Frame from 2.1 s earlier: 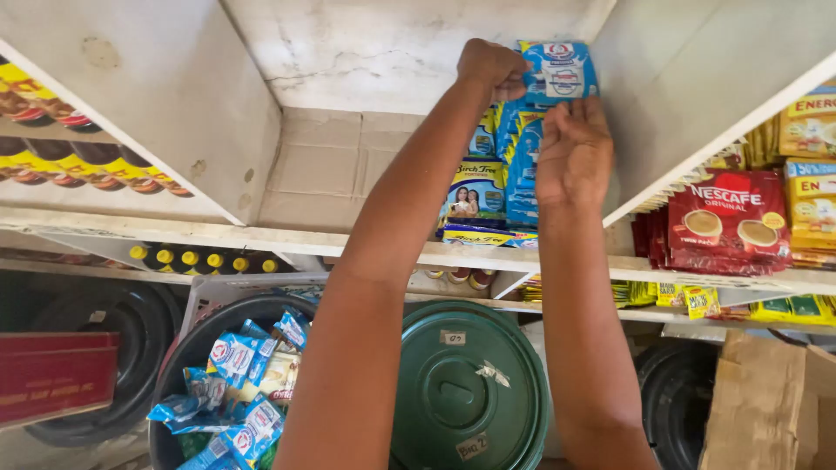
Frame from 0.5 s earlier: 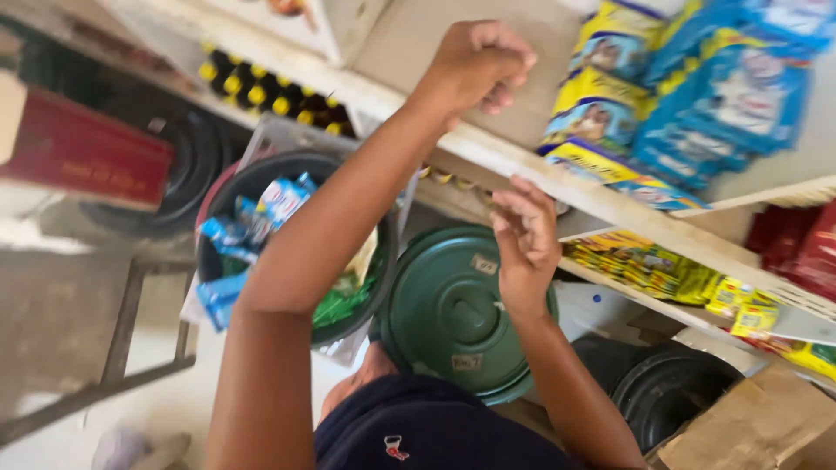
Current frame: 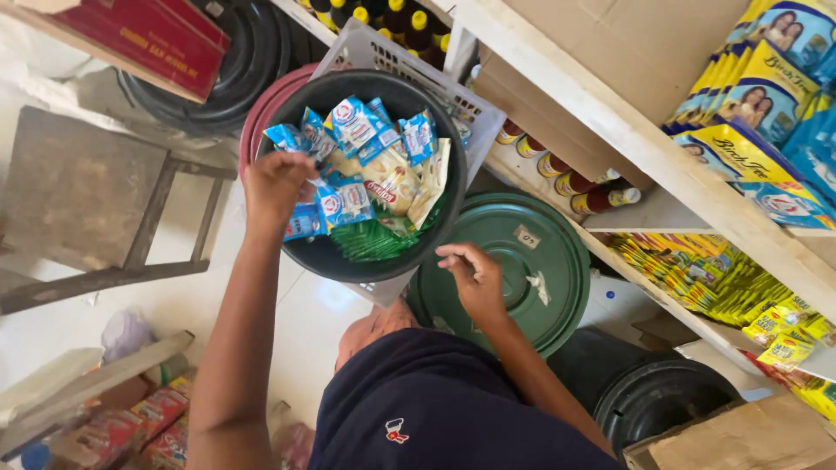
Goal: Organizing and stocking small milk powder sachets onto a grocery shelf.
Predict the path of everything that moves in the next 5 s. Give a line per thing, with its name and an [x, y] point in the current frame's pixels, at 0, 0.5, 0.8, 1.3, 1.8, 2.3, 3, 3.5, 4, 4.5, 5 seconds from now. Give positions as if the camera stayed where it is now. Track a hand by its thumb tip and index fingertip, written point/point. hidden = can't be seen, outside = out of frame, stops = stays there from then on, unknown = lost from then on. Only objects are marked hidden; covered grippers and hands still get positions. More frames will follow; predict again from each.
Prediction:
blue Bear Brand milk sachet: [304, 209] [304, 209] [296, 195] [357, 235] [414, 238] [430, 237] [426, 247] [418, 231] [416, 233] [436, 224] [414, 232]
left hand: [308, 164]/[309, 164] [289, 184]/[288, 155] [290, 185]/[296, 180] [325, 257]/[328, 245] [349, 226]/[368, 232] [403, 233]/[408, 254] [422, 257]/[428, 259] [420, 257]/[419, 250] [417, 270]/[413, 257] [426, 273]/[403, 232] [402, 238]/[402, 220]
right hand: [451, 257]/[442, 250] [415, 282]/[405, 275] [417, 280]/[408, 272] [426, 232]/[417, 219] [445, 220]/[436, 226] [464, 213]/[467, 227] [453, 224]/[459, 230] [429, 247]/[431, 240] [451, 231]/[442, 248] [457, 221]/[451, 236] [446, 228]/[448, 213]

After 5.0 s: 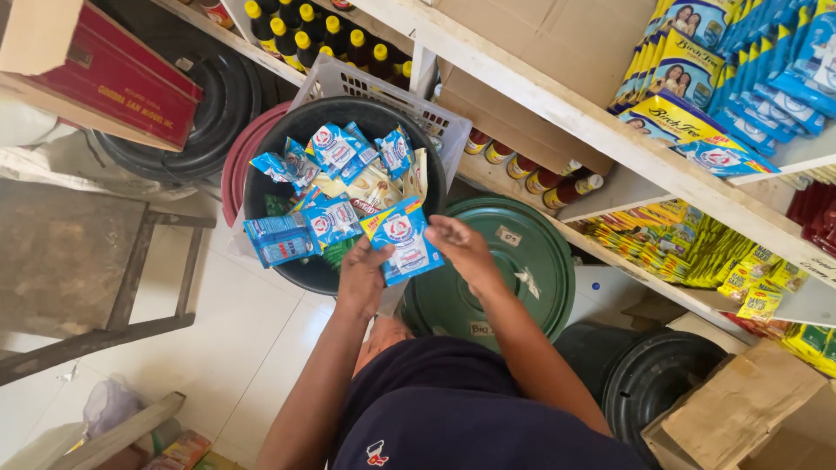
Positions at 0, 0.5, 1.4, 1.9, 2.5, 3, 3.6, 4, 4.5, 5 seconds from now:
blue Bear Brand milk sachet: [402, 242] [410, 252] [421, 246] [436, 240] [444, 223] [444, 229] [469, 195] [690, 58] outside outside
left hand: [393, 245]/[391, 229] [390, 240]/[400, 238] [416, 249]/[415, 239] [411, 223]/[418, 231] [438, 237]/[434, 229] [435, 236]/[434, 230] [439, 199]/[435, 202] [626, 55]/[618, 57] outside/[832, 23] [829, 59]/[809, 55]
right hand: [432, 231]/[432, 217] [422, 244]/[422, 246] [428, 242]/[428, 240] [453, 224]/[449, 232] [464, 226]/[458, 228] [454, 224]/[452, 226] [492, 208]/[485, 199] [706, 124]/[692, 115] outside outside

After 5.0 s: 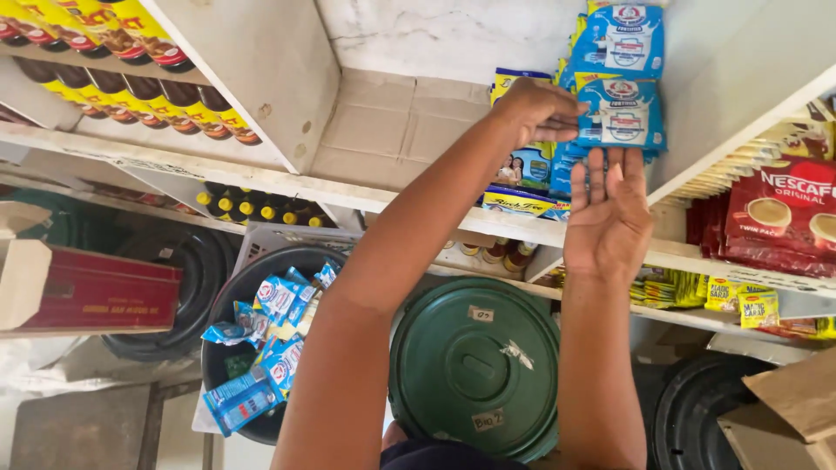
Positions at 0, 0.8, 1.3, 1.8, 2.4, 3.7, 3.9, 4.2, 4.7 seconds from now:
blue Bear Brand milk sachet: [283, 363] [283, 363] [283, 363] [283, 363] [283, 363] [320, 355] [322, 344] [322, 339] [329, 325]
left hand: [587, 107]/[580, 105] [596, 95]/[585, 97] [595, 90]/[587, 90] [580, 79]/[571, 89] [293, 295]/[299, 292] [301, 359]/[301, 348] [292, 353]/[292, 340] [282, 343]/[284, 351] [304, 363]/[314, 369]
right hand: [616, 173]/[630, 140] [588, 189]/[619, 154] [576, 194]/[606, 157] [538, 215]/[560, 178] [349, 336]/[349, 333] [321, 333]/[325, 333] [334, 315]/[336, 316] [330, 311]/[333, 313] [338, 298]/[343, 300]

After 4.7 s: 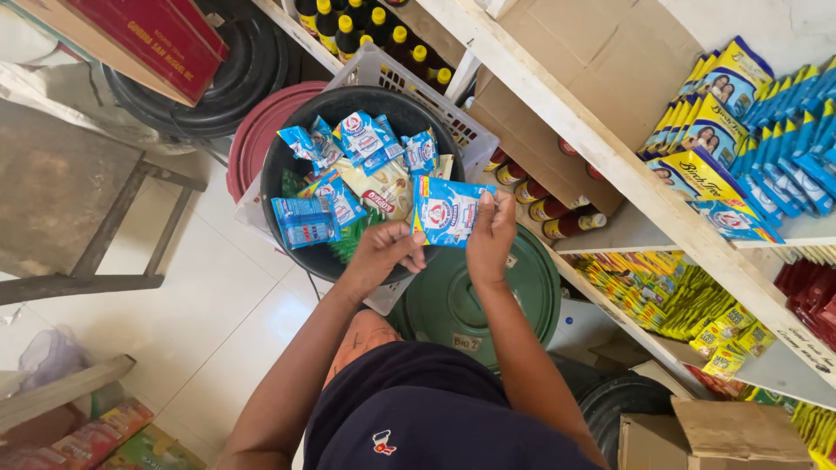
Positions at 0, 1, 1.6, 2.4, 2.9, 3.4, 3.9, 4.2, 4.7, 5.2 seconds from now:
blue Bear Brand milk sachet: [451, 213] [423, 216] [419, 246] [418, 249] [420, 245] [427, 236] [487, 185] [677, 104] outside outside
left hand: [418, 238]/[421, 248] [420, 226]/[413, 212] [414, 242]/[415, 238] [400, 233]/[401, 233] [411, 247]/[407, 244] [411, 236]/[408, 235] [458, 186]/[453, 173] [643, 94]/[634, 79] outside outside
right hand: [489, 194]/[483, 198] [463, 214]/[458, 222] [432, 229]/[428, 227] [425, 252]/[425, 243] [434, 243]/[432, 238] [448, 232]/[443, 228] [524, 223]/[518, 207] [713, 176]/[718, 163] outside outside

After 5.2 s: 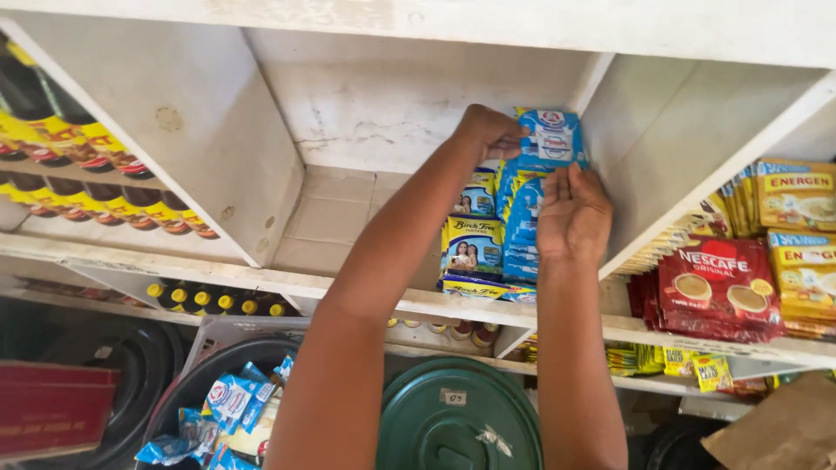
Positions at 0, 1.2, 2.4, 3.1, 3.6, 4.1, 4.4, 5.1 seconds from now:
blue Bear Brand milk sachet: hidden hidden outside outside outside outside [274, 469] outside
left hand: [529, 129]/[524, 130] [507, 138]/[508, 136] outside outside outside outside outside/[277, 469] outside
right hand: [577, 170]/[586, 176] [511, 257]/[534, 208] outside outside outside/[323, 459] outside [289, 461]/[287, 443] outside/[308, 469]

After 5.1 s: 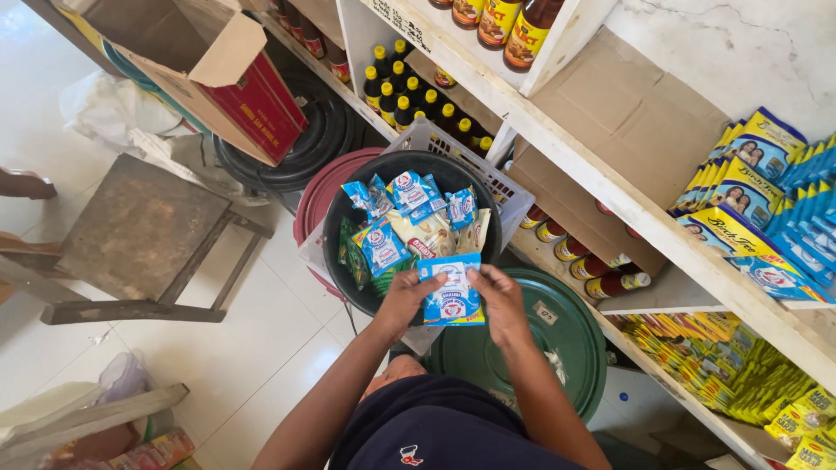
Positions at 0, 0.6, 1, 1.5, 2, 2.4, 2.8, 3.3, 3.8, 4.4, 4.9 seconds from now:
blue Bear Brand milk sachet: [451, 290] [470, 277] [451, 288] [468, 292] [452, 268] [453, 270] [465, 258] [462, 252] [470, 276] [489, 284] [471, 303]
left hand: [442, 276]/[448, 278] [447, 298]/[448, 291] [437, 260]/[443, 264] [472, 301]/[468, 285] [455, 278]/[450, 262] [445, 269]/[445, 262] [453, 280]/[453, 272] [448, 247]/[453, 242] [455, 253]/[454, 242] [453, 268]/[457, 261] [476, 313]/[480, 292]
right hand: [472, 273]/[464, 268] [498, 261]/[495, 262] [478, 268]/[475, 266] [493, 260]/[487, 263] [471, 276]/[469, 272] [475, 275]/[471, 272] [487, 266]/[484, 262] [497, 259]/[486, 256] [489, 267]/[488, 256] [509, 254]/[510, 253] [480, 268]/[480, 266]

